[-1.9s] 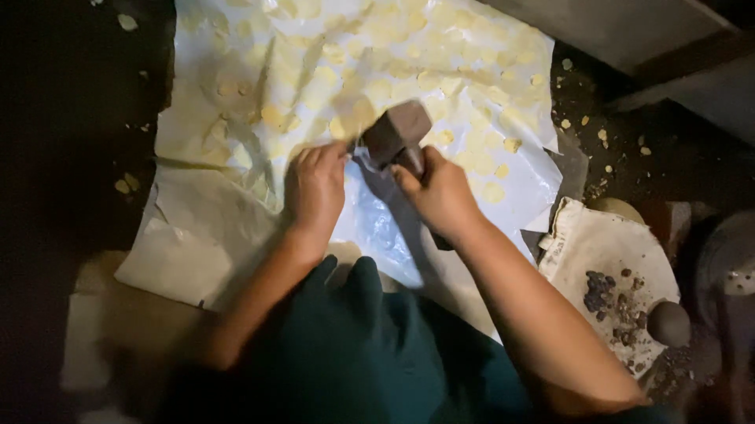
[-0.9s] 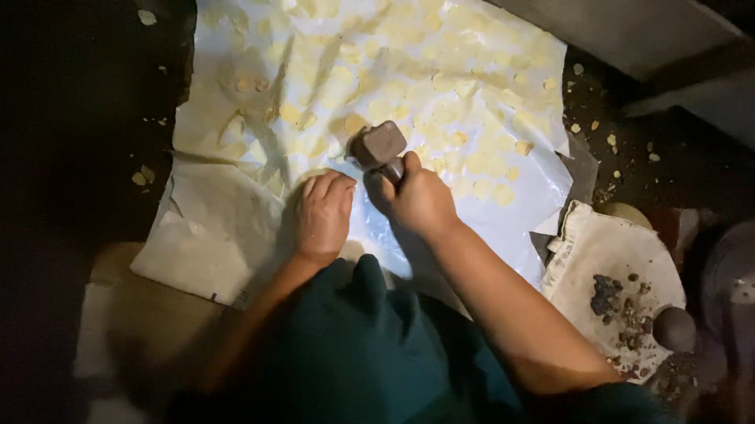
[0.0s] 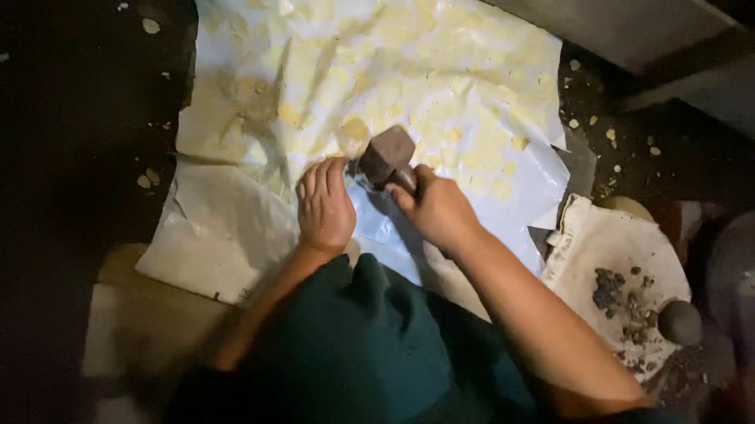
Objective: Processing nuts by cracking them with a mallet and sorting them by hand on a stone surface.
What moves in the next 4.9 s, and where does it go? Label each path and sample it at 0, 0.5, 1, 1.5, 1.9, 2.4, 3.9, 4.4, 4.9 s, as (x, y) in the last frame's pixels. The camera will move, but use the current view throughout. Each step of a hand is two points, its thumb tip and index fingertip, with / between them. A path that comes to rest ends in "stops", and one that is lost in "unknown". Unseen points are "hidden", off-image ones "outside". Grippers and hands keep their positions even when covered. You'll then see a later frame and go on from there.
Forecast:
wooden-handled mallet: (392, 163) (393, 165) (462, 210) (525, 249) stops
long-handled perforated ladle: hidden outside outside outside outside outside outside (739, 396) (697, 384)
pile of dark roasted nuts: (608, 290) (608, 290) (608, 290) (608, 290) (608, 290) (608, 290) (608, 290) (608, 290) (632, 331)
left hand: (339, 177)/(347, 157) (341, 177)/(352, 156) (339, 181)/(346, 157) (541, 197)/(591, 184) (634, 403)/(632, 398) (555, 359)/(551, 350) (543, 351)/(536, 343) (549, 352)/(539, 343) (605, 324)/(604, 321)
right hand: (394, 193)/(415, 188) (391, 198)/(410, 190) (445, 230)/(465, 222) (664, 362)/(663, 345) (614, 369)/(617, 363) outside outside outside (681, 385)/(672, 363)

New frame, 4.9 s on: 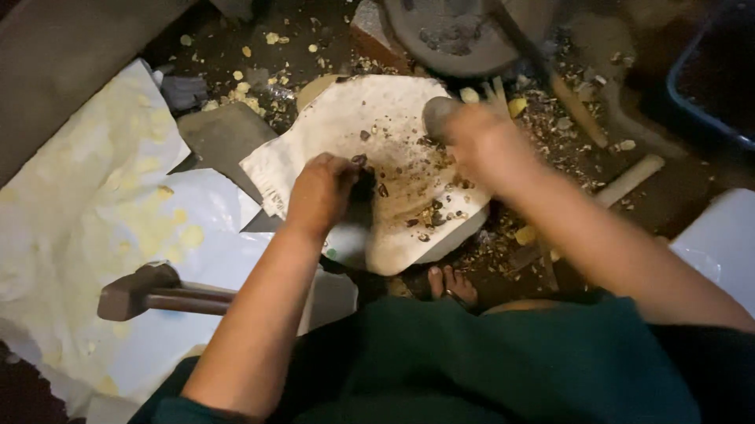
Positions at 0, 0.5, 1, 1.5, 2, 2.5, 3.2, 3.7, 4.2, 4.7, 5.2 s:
round grey stone: (442, 118) (439, 118) (436, 161) (413, 147) (407, 154) (392, 141) (418, 148) (418, 149) (376, 146) (386, 154) (371, 140)
pile of dark roasted nuts: (357, 172) (364, 181) (379, 167) (370, 170) (364, 170) (363, 170) (355, 161) (380, 156) (358, 162) (360, 164) (353, 169)
left hand: (356, 186)/(359, 180) (367, 183)/(364, 172) (390, 171)/(379, 158) (376, 175)/(374, 169) (368, 169)/(364, 155) (369, 166)/(363, 152) (359, 162)/(352, 147) (382, 156)/(381, 143) (363, 163)/(359, 148) (367, 162)/(359, 153) (353, 164)/(346, 151)
right hand: (458, 133)/(445, 120) (433, 147)/(424, 109) (434, 170)/(437, 139) (407, 160)/(412, 132) (408, 171)/(408, 144) (390, 156)/(389, 125) (417, 163)/(416, 132) (419, 166)/(415, 135) (373, 159)/(366, 130) (387, 170)/(375, 142) (370, 153)/(368, 120)

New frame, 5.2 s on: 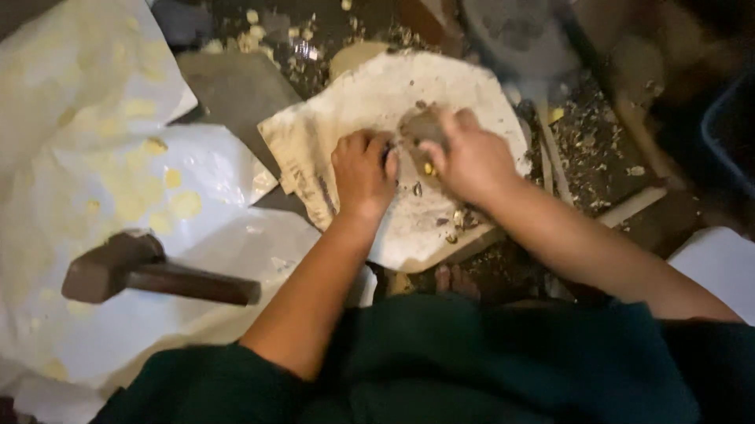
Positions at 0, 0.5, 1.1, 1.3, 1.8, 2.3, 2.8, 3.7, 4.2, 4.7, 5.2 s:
round grey stone: (422, 130) (419, 141) (403, 141) (416, 121) (411, 138) (408, 129) (418, 142) (402, 108) (405, 111) (411, 115) (453, 122)
pile of dark roasted nuts: (388, 154) (391, 153) (384, 146) (383, 144) (387, 152) (382, 149) (382, 150) (388, 166) (384, 158) (390, 172) (390, 172)
left hand: (398, 151)/(393, 136) (396, 152)/(394, 141) (395, 151)/(386, 128) (393, 149)/(388, 133) (394, 149)/(389, 143) (391, 151)/(384, 136) (399, 147)/(392, 142) (377, 136)/(377, 124) (395, 159)/(389, 151) (374, 132)/(370, 135) (393, 134)/(386, 133)
right hand: (428, 145)/(431, 108) (425, 159)/(419, 131) (414, 154)/(414, 122) (423, 141)/(429, 109) (422, 157)/(416, 127) (417, 147)/(414, 112) (427, 160)/(423, 126) (409, 132)/(412, 94) (410, 129)/(415, 103) (414, 134)/(425, 110) (445, 133)/(463, 111)

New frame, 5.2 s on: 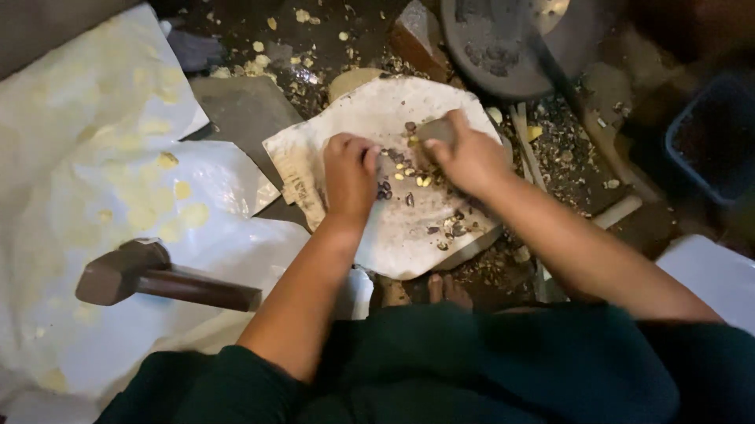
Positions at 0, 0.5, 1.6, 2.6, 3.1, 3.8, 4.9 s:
round grey stone: (438, 137) (458, 136) (482, 160) (498, 177) stops
bamboo tube: (609, 217) (609, 217) (609, 217) (609, 217) (609, 217) (573, 234) (568, 242)
left hand: (383, 151)/(377, 150) (403, 151)/(405, 136) (349, 163)/(358, 149) (386, 154)/(392, 151) (390, 170)/(401, 168) (401, 179)/(406, 165) (386, 164)/(391, 166)
right hand: (431, 148)/(447, 128) (457, 150)/(464, 121) (463, 185)/(461, 157) (435, 193)/(434, 185) (510, 200)/(511, 195) (589, 228)/(597, 235) (575, 211)/(589, 220)

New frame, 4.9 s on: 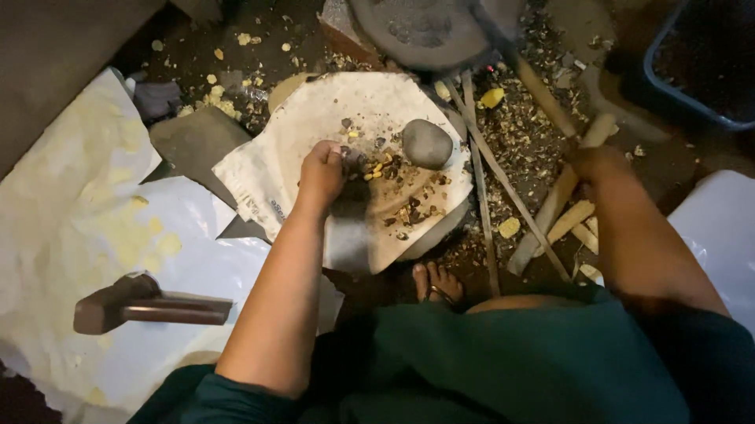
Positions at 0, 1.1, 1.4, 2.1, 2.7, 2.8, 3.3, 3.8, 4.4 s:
bamboo tube: (563, 191) (723, 159) (529, 197) (533, 169) (533, 161) (535, 162) (535, 157) (532, 156) (529, 148)
left hand: (335, 153)/(342, 153) (384, 163)/(387, 157) (383, 177)/(389, 169) (370, 152)/(367, 139) (391, 178)/(392, 166) (393, 176)/(391, 163) (393, 159)/(391, 154) (385, 198)/(386, 191) (395, 185)/(388, 168)
right hand: (566, 155)/(586, 161) (720, 165)/outside (525, 205)/(515, 184) (510, 199)/(507, 197) (509, 196)/(508, 196) (511, 200)/(509, 198) (511, 194)/(510, 196) (507, 194)/(507, 195) (509, 186)/(504, 187)

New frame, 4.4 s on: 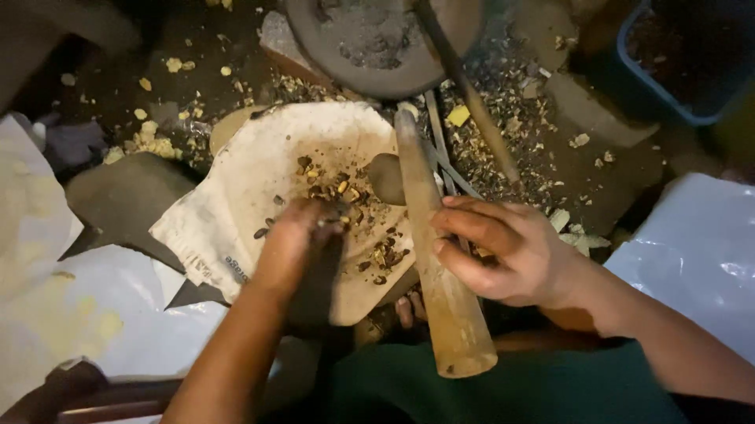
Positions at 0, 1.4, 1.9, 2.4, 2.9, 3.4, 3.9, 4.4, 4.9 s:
wooden-handled mallet: (88, 398) (88, 398) (88, 398) (88, 398) (88, 398) (88, 398) (88, 398) (88, 398) (125, 340)
bamboo tube: (438, 245) (444, 197) (434, 232) (443, 276) (534, 188) (523, 190) stops
handful of yellow nut kernels: hidden (300, 208) (264, 217) (251, 212) (209, 213) (246, 222) (275, 230) (173, 281) (76, 329)
left hand: (342, 228)/(332, 210) (291, 183)/(300, 185) (249, 195)/(255, 201) (244, 185)/(251, 191) (202, 193)/(211, 193) (290, 226)/(298, 209) (255, 213)/(275, 205) outside (87, 324)/(75, 315)
right hand: (440, 254)/(435, 255) (452, 211)/(440, 201) (441, 247)/(437, 242) (434, 278)/(437, 275) (524, 190)/(542, 189) (336, 215)/(334, 208) (309, 192)/(304, 173) outside/(88, 380) (128, 366)/(152, 335)

